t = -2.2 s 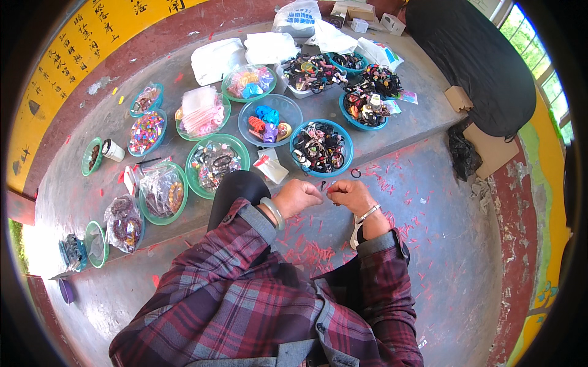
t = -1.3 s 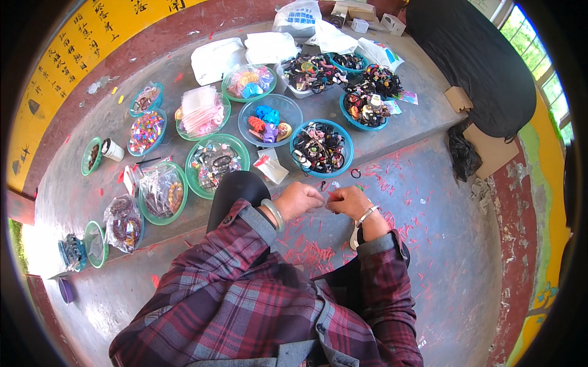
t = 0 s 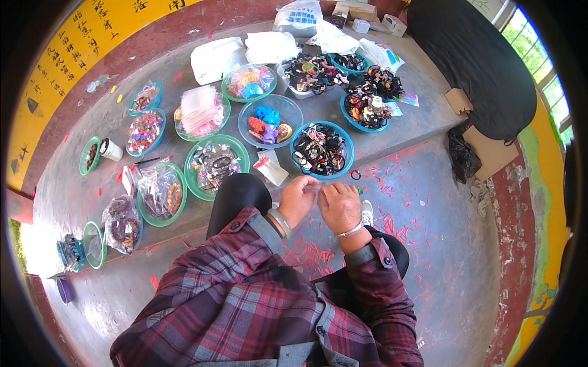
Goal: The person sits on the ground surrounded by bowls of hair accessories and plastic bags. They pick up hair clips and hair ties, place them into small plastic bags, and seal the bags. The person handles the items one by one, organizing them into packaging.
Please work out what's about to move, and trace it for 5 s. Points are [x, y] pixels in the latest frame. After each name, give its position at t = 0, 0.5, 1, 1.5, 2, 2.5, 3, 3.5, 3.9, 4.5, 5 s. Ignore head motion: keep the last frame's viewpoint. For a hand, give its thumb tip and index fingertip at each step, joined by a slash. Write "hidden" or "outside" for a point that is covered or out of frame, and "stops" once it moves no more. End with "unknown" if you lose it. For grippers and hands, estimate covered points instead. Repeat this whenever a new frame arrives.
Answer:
small clear bag with red seal strip: [317, 187] [299, 159] [276, 127] [275, 128] [290, 134] [318, 155] [322, 157] [333, 159] [324, 159] [325, 165] [327, 171]
black hair tie with ornament: hidden hidden hidden hidden [333, 157] [351, 162] [342, 155] [342, 160] [347, 153] [333, 164] [330, 172]
left hand: [311, 191]/[316, 184] [296, 159]/[300, 155] [273, 124]/[278, 125] [272, 126]/[279, 128] [285, 130]/[290, 132] [311, 146]/[318, 149] [319, 153]/[325, 154] [328, 171]/[335, 163] [317, 159]/[316, 161] [320, 167]/[317, 169] [318, 169]/[317, 170]
right hand: [323, 194]/[327, 193] [334, 172]/[336, 171] [318, 162]/[319, 162] [312, 158]/[317, 158] [336, 155]/[337, 147] [358, 159]/[358, 146] [363, 152]/[359, 137] [356, 154]/[350, 150] [354, 160]/[354, 149] [341, 168]/[338, 157] [342, 175]/[336, 170]

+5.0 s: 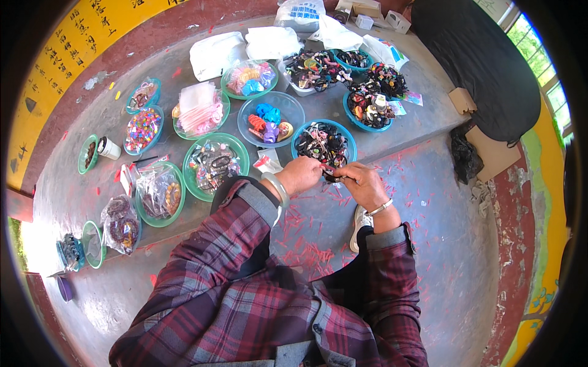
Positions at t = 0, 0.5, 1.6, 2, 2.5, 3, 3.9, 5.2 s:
small clear bag with red seal strip: [329, 173] [330, 176] [326, 179] [323, 184] [330, 175] [338, 173] [333, 178] [333, 174]
black hair tie with ornament: [333, 174] [334, 176] [326, 182] [323, 186] [329, 182] [336, 180] [332, 185] [331, 182]
left hand: [320, 171]/[319, 172] [321, 175]/[320, 176] [329, 167]/[337, 168] [328, 165]/[337, 170] [324, 151]/[336, 156] [332, 153]/[341, 154] [337, 175]/[336, 171] [329, 154]/[337, 156]
right hand: [345, 179]/[339, 173] [342, 177]/[342, 170] [341, 175]/[340, 170] [331, 180]/[333, 175] [342, 170]/[347, 156] [345, 168]/[345, 165] [345, 167]/[343, 167] [353, 162]/[350, 167]

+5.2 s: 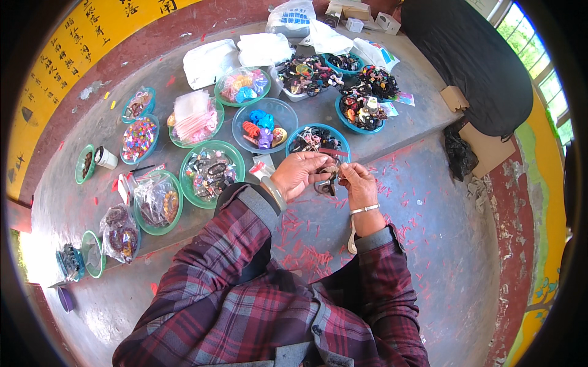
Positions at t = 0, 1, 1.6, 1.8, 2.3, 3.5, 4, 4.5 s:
left hand: [323, 157]/[331, 159] [319, 155]/[328, 157] [329, 171]/[332, 170] [329, 175]/[331, 173] stops
right hand: [346, 164]/[343, 169] [348, 165]/[348, 161] [338, 173]/[338, 168] [336, 175]/[337, 171] [333, 179]/[336, 180] [334, 179]/[337, 179] stops

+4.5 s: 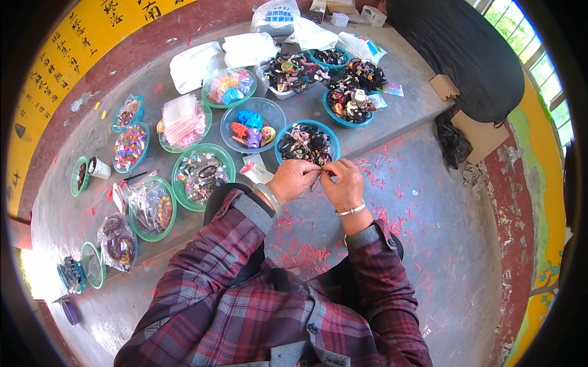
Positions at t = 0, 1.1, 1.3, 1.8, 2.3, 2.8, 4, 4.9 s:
small clear bag with red seal strip: [318, 178] [294, 164] [295, 163] [297, 163] [303, 166] [316, 173] [320, 181] [319, 184]
black hair tie with ornament: [315, 182] [293, 168] [294, 167] [297, 166] [301, 172] [315, 179] [319, 188] [319, 189]
left hand: [318, 173]/[319, 172] [290, 146]/[295, 148] [291, 146]/[297, 149] [295, 148]/[300, 150] [301, 149]/[306, 151] [309, 150]/[316, 154] [314, 158]/[321, 159] [315, 160]/[320, 162]
right hand: [327, 172]/[328, 171] [382, 154]/[380, 152] [409, 164]/[409, 164] [426, 191]/[436, 190] [412, 166]/[407, 163] [329, 166]/[330, 161] [335, 168]/[332, 161] [335, 170]/[329, 167]

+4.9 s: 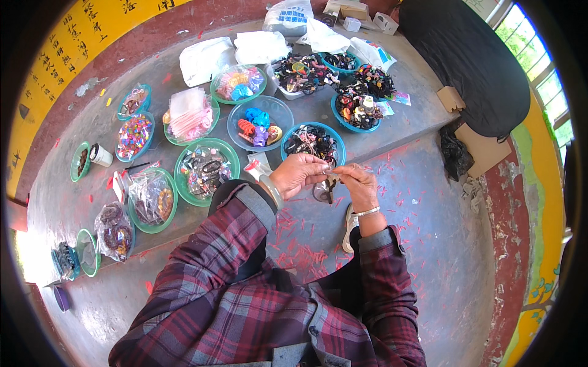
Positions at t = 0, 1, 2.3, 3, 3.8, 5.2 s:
small clear bag with red seal strip: [325, 187] [323, 185] [331, 187] [338, 184] [192, 170] hidden
black hair tie with ornament: [324, 192] [322, 189] [331, 189] [336, 185] [194, 172] hidden
left hand: [323, 163]/[327, 165] [326, 164]/[330, 168] [329, 178]/[329, 175] [333, 171]/[334, 171] [183, 165]/[185, 165] [260, 176]/[256, 179]
right hand: [341, 175]/[336, 171] [335, 174]/[336, 173] [340, 179]/[340, 177] [354, 171]/[353, 170] [362, 168]/[356, 169] [340, 179]/[335, 182]

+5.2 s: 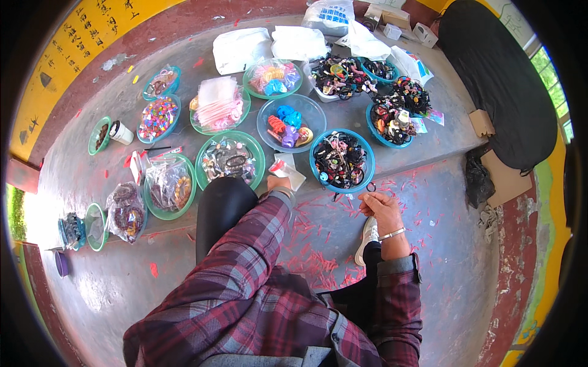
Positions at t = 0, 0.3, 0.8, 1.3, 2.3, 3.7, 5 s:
stack of clear bags with red strips: [287, 172] [287, 170] [340, 192] [340, 200] [336, 200] [283, 166] [287, 170]
small clear bag with red seal strip: hidden hidden hidden hidden hidden [410, 214] [397, 207]
left hand: [285, 176]/[280, 178] [285, 174]/[281, 174] [331, 197]/[327, 192] [333, 204]/[336, 206] [331, 197]/[333, 201] [287, 176]/[287, 173] [327, 189]/[330, 190]
right hand: [368, 196]/[362, 198] [366, 196]/[360, 198] [352, 197]/[353, 192] [349, 201]/[347, 204] [350, 201]/[350, 199] [418, 219]/[415, 216] [401, 216]/[398, 212]

